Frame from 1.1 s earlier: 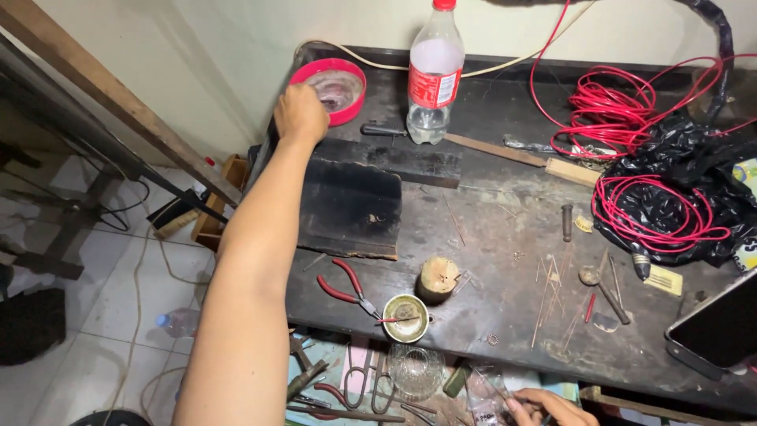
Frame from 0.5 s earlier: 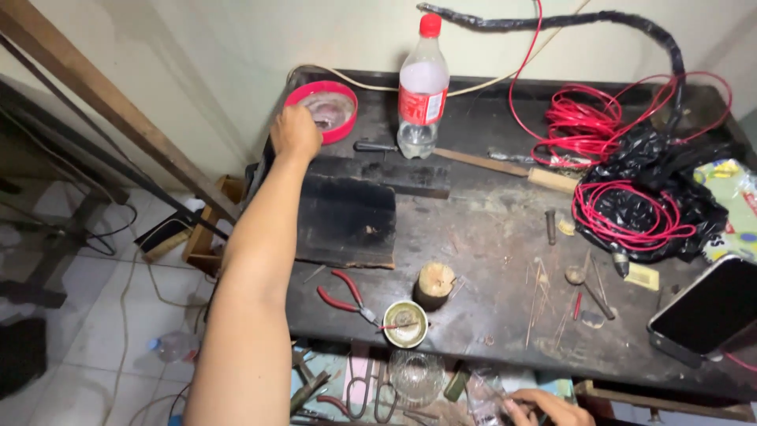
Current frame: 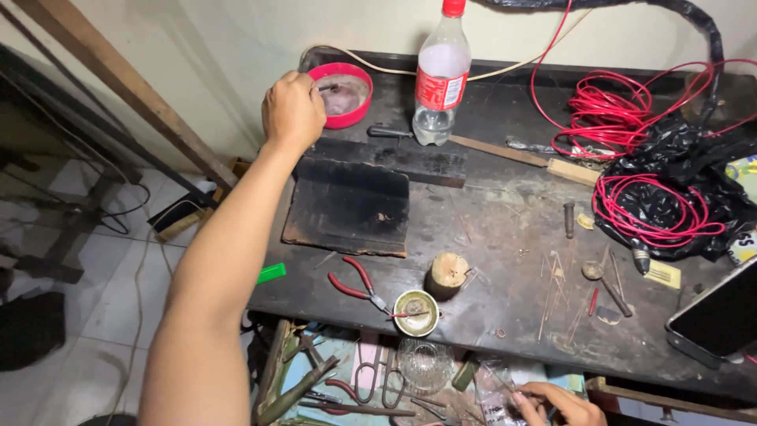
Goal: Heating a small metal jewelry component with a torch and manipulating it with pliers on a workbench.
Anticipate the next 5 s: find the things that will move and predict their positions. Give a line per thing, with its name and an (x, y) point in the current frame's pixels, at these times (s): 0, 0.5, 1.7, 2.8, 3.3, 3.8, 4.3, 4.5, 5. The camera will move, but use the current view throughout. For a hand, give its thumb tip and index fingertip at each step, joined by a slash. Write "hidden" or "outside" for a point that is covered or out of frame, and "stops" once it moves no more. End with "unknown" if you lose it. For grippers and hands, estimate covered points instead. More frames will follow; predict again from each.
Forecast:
metal tweezers: (324, 88) (329, 221) (305, 270) stops
small flower-shaped copper jewelry piece: (335, 88) (347, 213) (337, 283) hidden (397, 299) (465, 361) (522, 312) (504, 307) (490, 307)
left hand: (313, 90)/(312, 91) (310, 233)/(319, 231) (347, 293)/(325, 275) (55, 294)/(17, 293) (400, 307)/(394, 296) (462, 369)/(464, 350) (400, 397)/(377, 411) outside outside
right hand: (517, 391)/(518, 398) (438, 364)/(438, 358) (344, 292)/(344, 273) (447, 383)/(452, 360) (451, 375)/(448, 355) (471, 373)/(470, 349) (526, 326)/(523, 307) (504, 317)/(505, 301) (525, 315)/(533, 323)

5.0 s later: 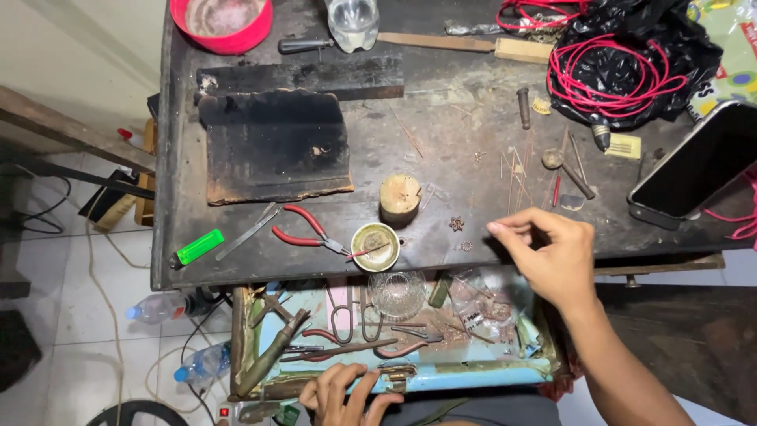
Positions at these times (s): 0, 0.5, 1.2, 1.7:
right hand: (493, 224)/(502, 230) (433, 195)/(430, 190) (451, 186)/(446, 165) (443, 194)/(438, 183)

